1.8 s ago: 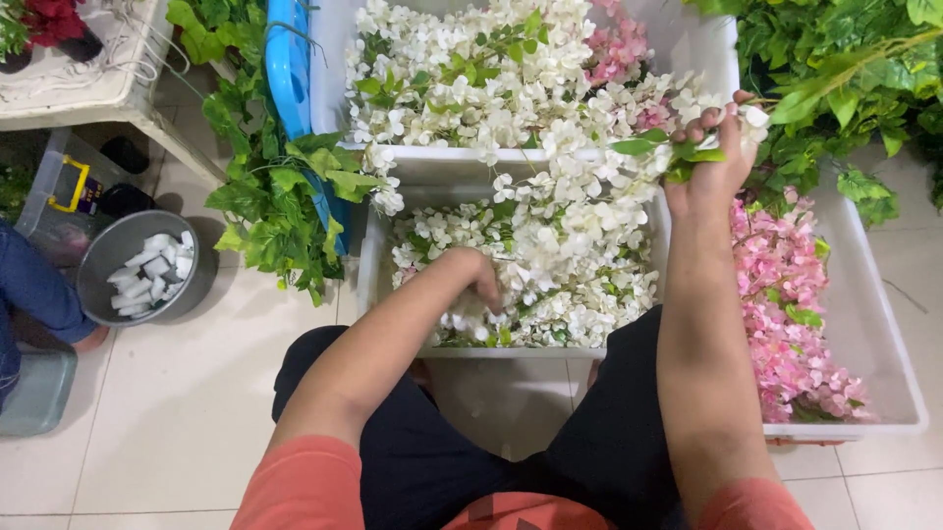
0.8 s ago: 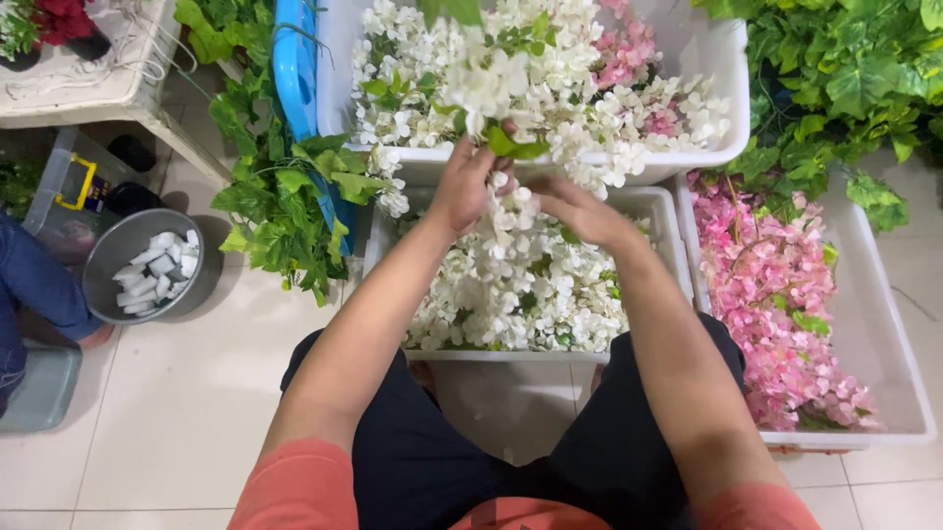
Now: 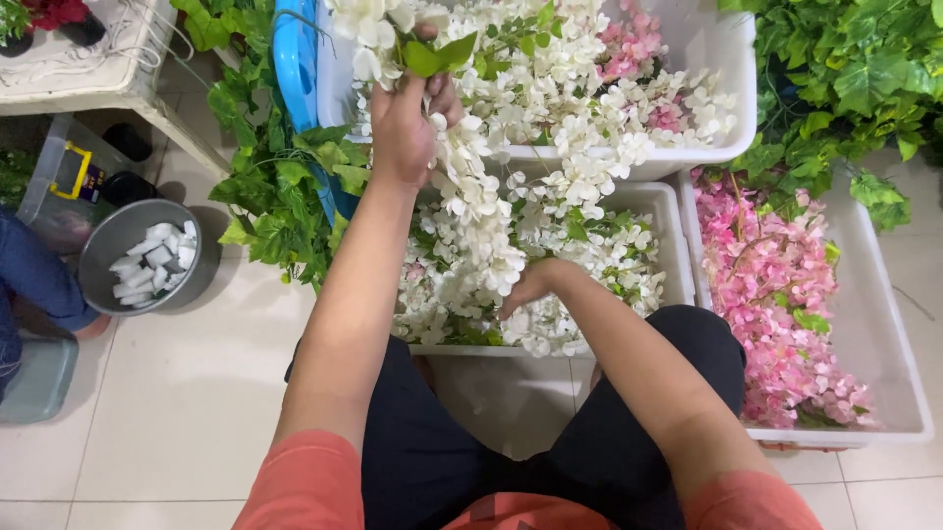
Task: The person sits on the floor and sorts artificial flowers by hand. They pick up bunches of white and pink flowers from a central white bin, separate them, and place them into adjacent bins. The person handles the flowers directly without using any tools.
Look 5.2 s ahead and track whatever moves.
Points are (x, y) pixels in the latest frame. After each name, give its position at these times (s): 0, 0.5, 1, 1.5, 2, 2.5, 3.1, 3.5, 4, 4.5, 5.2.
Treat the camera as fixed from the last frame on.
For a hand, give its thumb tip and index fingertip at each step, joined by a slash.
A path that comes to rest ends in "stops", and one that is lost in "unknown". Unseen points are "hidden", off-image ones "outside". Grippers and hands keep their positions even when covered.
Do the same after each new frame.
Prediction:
white artificial flower spray with green leaves: (454, 147) (421, 144) (483, 169) (512, 161) (617, 175) (580, 135) (622, 166) (619, 183) (620, 182) (576, 202) (572, 164)
left hand: (422, 59)/(436, 32) (335, 29)/(361, 67) (466, 80)/(478, 60) (518, 105)/(488, 85) (580, 274)/(567, 278) (531, 182)/(531, 207) (585, 297)/(586, 303) (565, 263)/(560, 264) (526, 245)/(517, 254) (537, 189)/(538, 217) (549, 197)/(534, 213)
right hand: (504, 321)/(515, 305) (560, 269)/(560, 253) (553, 271)/(551, 231) (497, 207)/(483, 210) (704, 95)/(678, 93) (540, 176)/(535, 201) (667, 104)/(658, 119) (721, 93)/(704, 103) (738, 99)/(719, 111) (561, 157)/(580, 185) (542, 176)/(569, 204)

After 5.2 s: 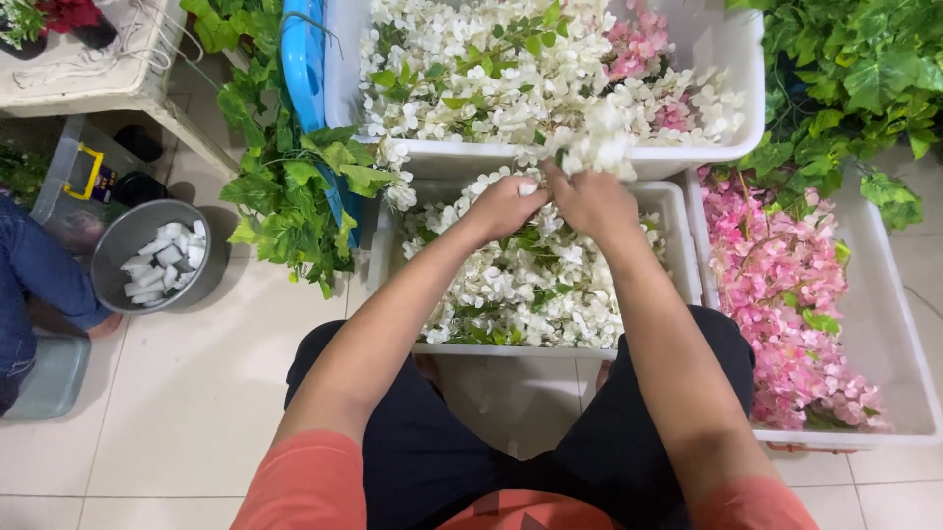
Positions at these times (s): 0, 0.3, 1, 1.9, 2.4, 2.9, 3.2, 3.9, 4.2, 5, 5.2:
white artificial flower spray with green leaves: (575, 162) (571, 170) (571, 190) (570, 177) (536, 148) (574, 127) (561, 115) (566, 109) (563, 82) (554, 70) hidden
white artificial flower spray with green leaves: hidden hidden hidden hidden hidden hidden hidden hidden (543, 235) (582, 189) (580, 207)
left hand: (552, 195)/(537, 211) (562, 217)/(560, 190) (557, 212)/(546, 204) (498, 166)/(514, 157) (468, 122)/(479, 110) (464, 114)/(471, 82) (480, 112)/(489, 90) (528, 91)/(540, 88) (506, 26)/(511, 11) (535, 121)/(541, 93) (595, 178)/(597, 158)
right hand: (544, 174)/(572, 202) (603, 128)/(584, 153) (642, 128)/(621, 154) (672, 145)/(666, 169) (599, 188)/(611, 177) (708, 119)/(714, 91) (589, 170)/(615, 148) (511, 244)/(482, 227) (510, 268)/(516, 273) (615, 114)/(602, 119) (596, 125)/(614, 156)

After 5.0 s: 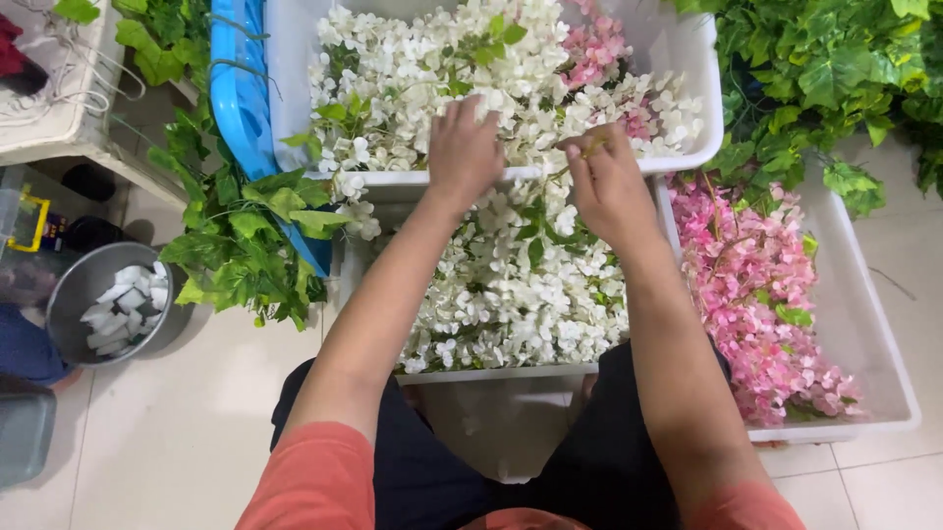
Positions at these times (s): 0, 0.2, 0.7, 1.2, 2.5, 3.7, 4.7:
white artificial flower spray with green leaves: (545, 228) (546, 243) (531, 240) (546, 232) (532, 252) (536, 265) (522, 250)
left hand: (493, 149)/(498, 120) (559, 211)/(560, 187) (534, 229)/(539, 250) (529, 234)/(527, 209) (510, 220)/(517, 200) (517, 239)/(520, 223) (486, 189)/(484, 194)
right hand: (571, 150)/(559, 154) (554, 160)/(576, 190) (547, 194)/(545, 178) (619, 150)/(593, 173) (534, 189)/(531, 215) (558, 160)/(539, 206) (552, 177)/(551, 202)

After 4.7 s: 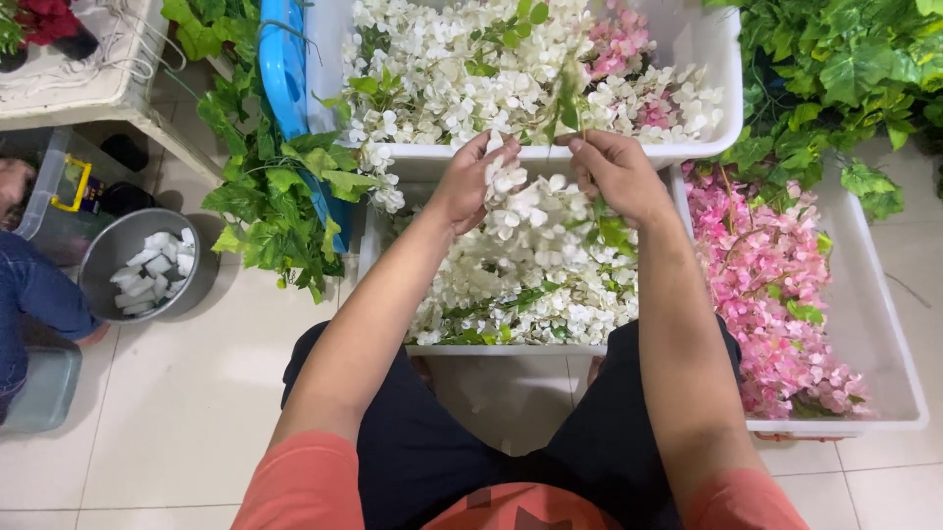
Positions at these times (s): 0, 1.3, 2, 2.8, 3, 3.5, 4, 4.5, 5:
white artificial flower spray with green leaves: (542, 203) (509, 202) (509, 190) (516, 193) (510, 187) (508, 145) (504, 138) (523, 131) (607, 146)
left hand: (513, 143)/(511, 148) (464, 171)/(457, 176) (427, 184)/(418, 203) (433, 192)/(424, 205) (433, 187)/(414, 176) (443, 99)/(487, 140) (474, 121)/(494, 124) (507, 128)/(500, 111) (513, 286)/(497, 281)
right hand: (575, 135)/(573, 159) (593, 131)/(604, 148) (626, 110)/(658, 125) (674, 110)/(682, 130) (649, 105)/(663, 124) (650, 110)/(633, 128) (562, 136)/(554, 155) (527, 152)/(529, 182) (610, 118)/(609, 106)

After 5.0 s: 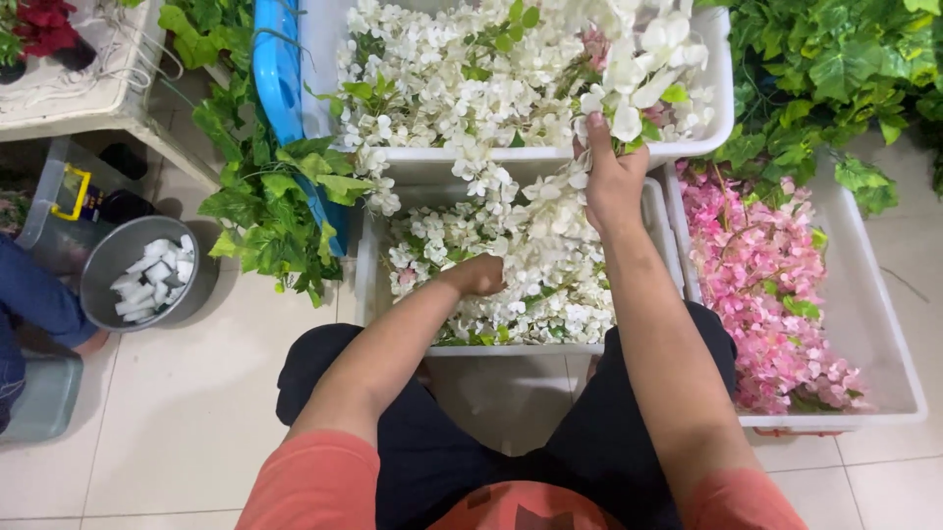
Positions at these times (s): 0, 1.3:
left hand: (510, 288)/(494, 284) (512, 284)/(500, 245)
right hand: (598, 119)/(598, 109) (572, 104)/(577, 115)

